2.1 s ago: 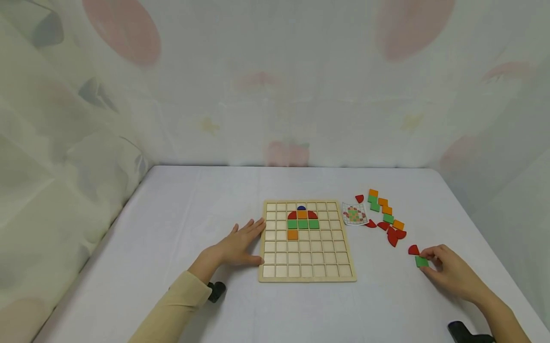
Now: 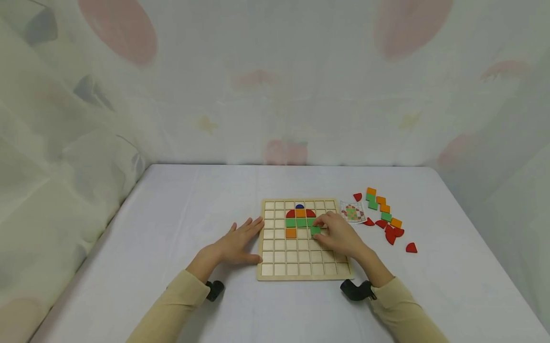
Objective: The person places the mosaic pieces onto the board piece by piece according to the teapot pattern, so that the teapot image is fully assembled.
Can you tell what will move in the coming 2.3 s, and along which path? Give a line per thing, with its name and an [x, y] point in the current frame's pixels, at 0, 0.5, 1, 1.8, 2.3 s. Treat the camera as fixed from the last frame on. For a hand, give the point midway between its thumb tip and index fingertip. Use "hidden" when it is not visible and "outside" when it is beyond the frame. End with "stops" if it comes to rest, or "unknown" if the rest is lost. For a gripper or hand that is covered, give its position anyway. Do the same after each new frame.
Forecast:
green square tile: [316, 231] [304, 232] stops
right hand: [309, 234] [297, 235] [295, 235] [304, 228] [335, 218]

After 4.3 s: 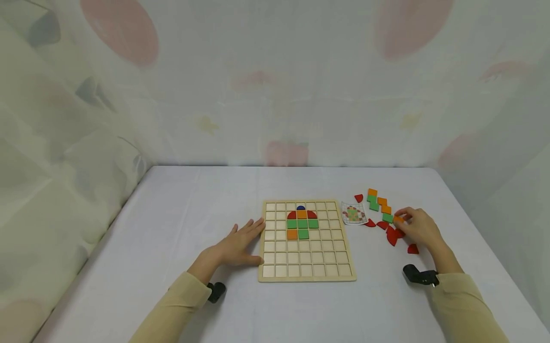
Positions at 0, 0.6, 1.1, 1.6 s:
orange square tile: [398, 220] [398, 220] [389, 216] [360, 217]
right hand: [391, 220] [392, 220] [383, 217] [355, 219]

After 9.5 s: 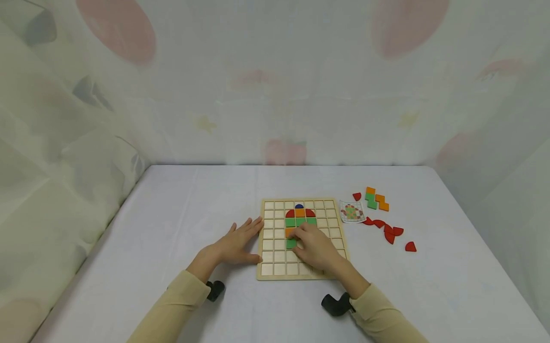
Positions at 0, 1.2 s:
right hand: [285, 245] [311, 230]

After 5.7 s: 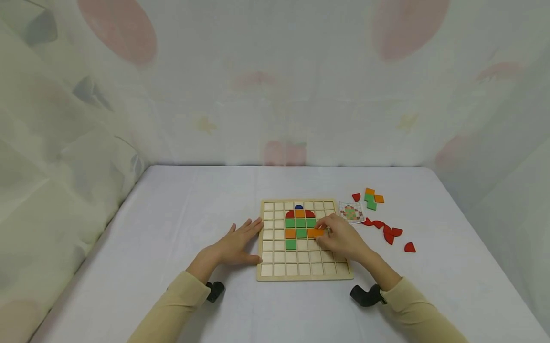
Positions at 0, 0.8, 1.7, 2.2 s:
orange square tile: [320, 232] [302, 244] stops
right hand: [311, 236] [294, 247] [294, 247] [302, 237]

